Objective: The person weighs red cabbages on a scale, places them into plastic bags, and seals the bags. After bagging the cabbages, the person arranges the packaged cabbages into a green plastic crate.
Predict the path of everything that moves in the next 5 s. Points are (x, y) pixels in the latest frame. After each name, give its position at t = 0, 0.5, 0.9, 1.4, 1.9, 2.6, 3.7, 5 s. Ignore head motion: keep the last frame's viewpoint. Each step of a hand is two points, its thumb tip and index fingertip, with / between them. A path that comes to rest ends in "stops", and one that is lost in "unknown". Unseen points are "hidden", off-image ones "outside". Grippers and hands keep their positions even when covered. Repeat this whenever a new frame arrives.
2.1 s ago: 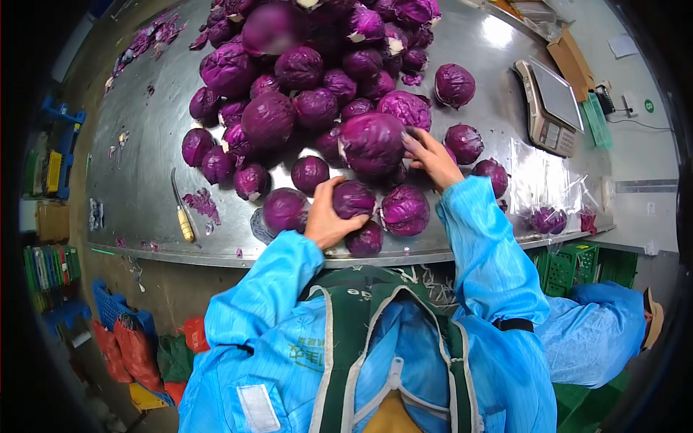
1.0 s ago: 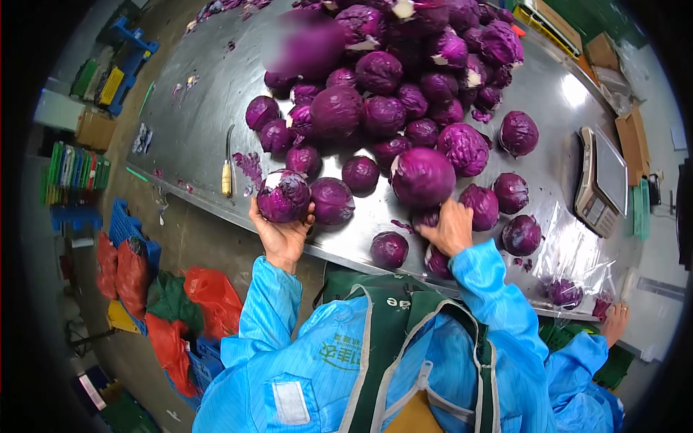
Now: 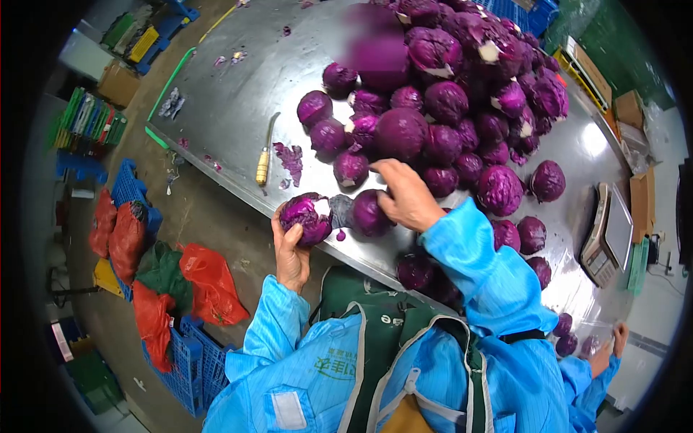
red cabbage with white stem: (306, 219) (297, 198) (316, 158) (568, 202) (631, 236) stops
small dark red cabbage: (440, 180) (440, 180) (439, 179) (579, 245) (631, 253) (625, 249) stops
small red cabbage: (351, 168) (344, 181) (356, 163) hidden hidden hidden hidden hidden
clear plastic bag: hidden hidden hidden (565, 288) (565, 288) (567, 285) (615, 284) (606, 257)
left hand: (296, 224)/(290, 203) (284, 198)/(287, 188) (308, 160)/(295, 147) (562, 222)/(563, 170) (624, 244)/(633, 223) (599, 239)/(602, 230) (626, 285)/(627, 281) (631, 230)/(631, 236)
right hand: (385, 192)/(376, 166) (365, 195)/(374, 181) (429, 183)/(455, 169) (579, 251)/(585, 240) (631, 249)/(635, 256) (561, 283)/(566, 282) (628, 295)/(627, 293) (609, 254)/(610, 246)

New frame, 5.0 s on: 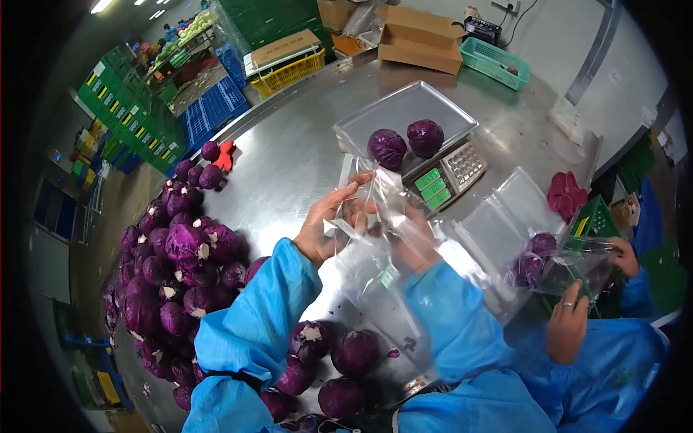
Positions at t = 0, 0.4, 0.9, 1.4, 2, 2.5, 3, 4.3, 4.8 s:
red cabbage with white stem: (387, 148) (387, 148) (380, 144) (336, 175) (344, 253) (350, 296) (353, 321) (338, 310) (411, 327)
small dark red cabbage: (424, 137) (424, 137) (421, 147) (390, 189) (381, 263) (377, 267) (366, 303) hidden (361, 333)
clear plastic bag: (379, 244) (425, 196) (416, 171) (388, 222) (385, 306) (374, 304) (346, 313) (333, 321) (395, 306)
left hand: (339, 184)/(362, 173) (374, 142)/(373, 141) (362, 133)/(368, 137) (299, 143)/(317, 140) (321, 282)/(332, 285) (306, 282)/(314, 278) (263, 353)/(267, 340) (291, 319)/(291, 317) (307, 245)/(303, 245)
right hand: (390, 216)/(383, 204) (443, 137)/(443, 139) (437, 130)/(437, 127) (415, 169)/(408, 165) (359, 276)/(360, 276) (378, 289)/(378, 283) (393, 294)/(390, 294) (320, 344)/(331, 310) (448, 338)/(451, 329)

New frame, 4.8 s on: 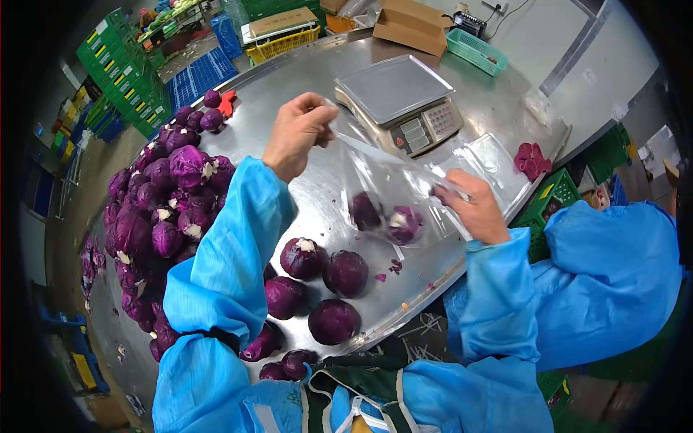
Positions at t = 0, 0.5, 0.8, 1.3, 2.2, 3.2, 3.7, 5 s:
red cabbage with white stem: (403, 224) (446, 238) (413, 257) stops
small dark red cabbage: (366, 210) (419, 227) (399, 242) (362, 267) (362, 267) (362, 267) (362, 267) hidden
round red cabbage: hidden hidden hidden (185, 318) (209, 298) (178, 357) (191, 378) (167, 424)
clear plastic bag: (392, 195) (447, 253) (418, 261) (400, 258) stops
clear plastic bag: hidden (397, 206) (392, 201) (259, 229) (175, 419) (202, 407) stops
left hand: (339, 112)/(335, 114) (462, 299)/(464, 290) (450, 314)/(450, 302) (293, 302)/(251, 260) outside (171, 385)/(162, 368) (185, 367)/(197, 353) (162, 427)/(160, 415)
right hand: (442, 197)/(443, 191) (437, 181)/(445, 174) (389, 198)/(392, 191) (281, 225)/(282, 225) (226, 298)/(206, 285) (206, 367)/(179, 333) (181, 351)/(188, 353) (197, 348)/(206, 347)

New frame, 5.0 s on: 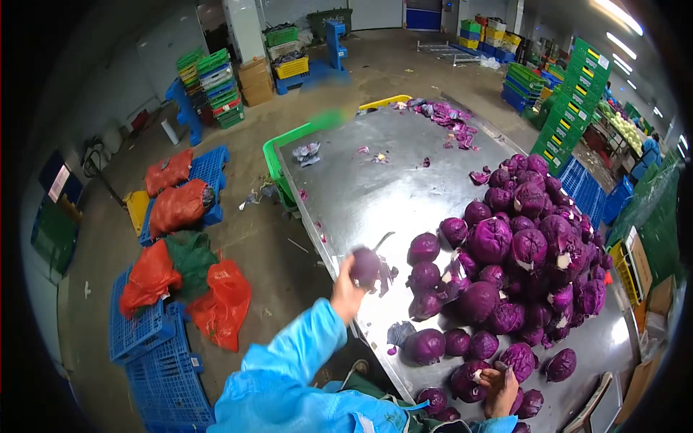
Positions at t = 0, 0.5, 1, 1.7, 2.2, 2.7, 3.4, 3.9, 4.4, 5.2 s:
round red cabbage: (365, 267) (374, 105) hidden hidden hidden hidden hidden hidden hidden hidden
dark red cabbage: (506, 317) (506, 317) (506, 317) (506, 317) (527, 327) (570, 401) (608, 419) stops
bright purple cabbage: (483, 344) (483, 344) (483, 344) (483, 344) (483, 344) (494, 349) (609, 407) stops
smooth red cabbage: hidden hidden hidden (489, 307) (481, 319) stops
clear plastic bag: (363, 296) (363, 296) (363, 296) (363, 296) (363, 296) hidden hidden hidden (382, 298) (499, 319)
left hand: (351, 250)/(368, 250) (329, 121)/(343, 129) (366, 171)/(367, 173) (489, 324)/(510, 294) (477, 351)/(496, 333) (489, 356)/(513, 344) (602, 415)/(621, 400) (597, 355)/(606, 348) (414, 320)/(410, 307) (495, 274)/(502, 283)
right hand: (514, 366)/(498, 362) (479, 377)/(469, 374) (477, 376)/(469, 374) (513, 369)/(532, 354) (522, 336)/(538, 320) (582, 409)/(576, 397) unknown

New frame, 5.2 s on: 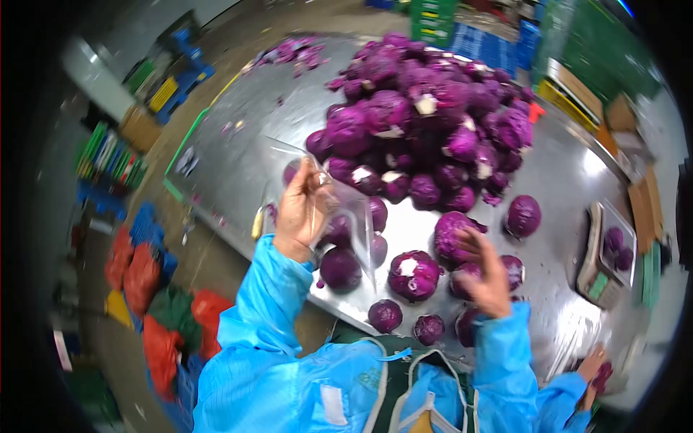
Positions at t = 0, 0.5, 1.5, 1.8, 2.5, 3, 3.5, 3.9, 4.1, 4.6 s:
bright purple cabbage: (613, 239) (613, 239) (613, 239) (613, 239) (613, 239) (612, 237) (613, 247) (612, 244) (603, 241) (598, 279)
clear plastic bag: (325, 206) (502, 224) (579, 307) (604, 293) (620, 220) (620, 208) (611, 226) (622, 233) (618, 222) (608, 282)
left hand: (300, 163)/(311, 167) (496, 171)/(509, 185) (569, 285)/(584, 298) (616, 275)/(605, 285) (623, 223)/(620, 219) (624, 218)/(624, 221) (623, 222)/(622, 225) (620, 228)/(616, 230) (610, 224)/(606, 223) (638, 239)/(637, 247)
right hand: (457, 276)/(470, 229) (530, 263)/(572, 241) (609, 290)/(607, 286) (622, 307)/(618, 294) (621, 263)/(618, 257) (607, 253)/(612, 251) (603, 285)/(601, 280) (619, 260)/(616, 259) (615, 253)/(612, 256) (637, 279)/(636, 277)

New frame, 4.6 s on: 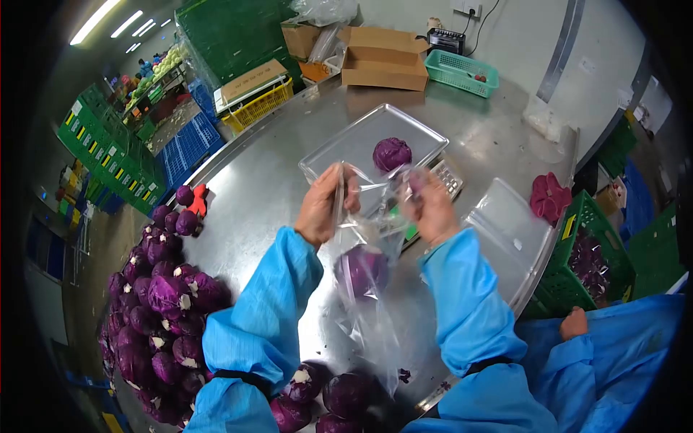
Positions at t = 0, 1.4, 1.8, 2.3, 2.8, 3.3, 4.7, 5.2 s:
bright purple cabbage: (362, 271) hidden (432, 311) (432, 311) (432, 311) (432, 311) hidden hidden
smooth red cabbage: hidden hidden hidden (216, 432) (216, 432) (215, 431) (288, 421) (382, 229)
small red cabbage: hidden hidden hidden outside outside outside outside (218, 347)
clear plastic bag: (366, 271) (451, 360) (439, 334) (439, 334) (439, 334) (439, 334) hidden hidden
clear plastic bag: hidden (469, 309) (477, 264) (312, 318) outside outside outside (249, 418)
left hand: (332, 162)/(349, 166) (439, 376)/(444, 365) outside/(397, 427) outside outside outside outside (235, 360)/(206, 305)
right hand: (411, 175)/(406, 176) (533, 355)/(514, 357) (484, 275)/(495, 266) (346, 376)/(344, 364) outside outside/(208, 419) outside/(287, 402) (371, 230)/(395, 208)

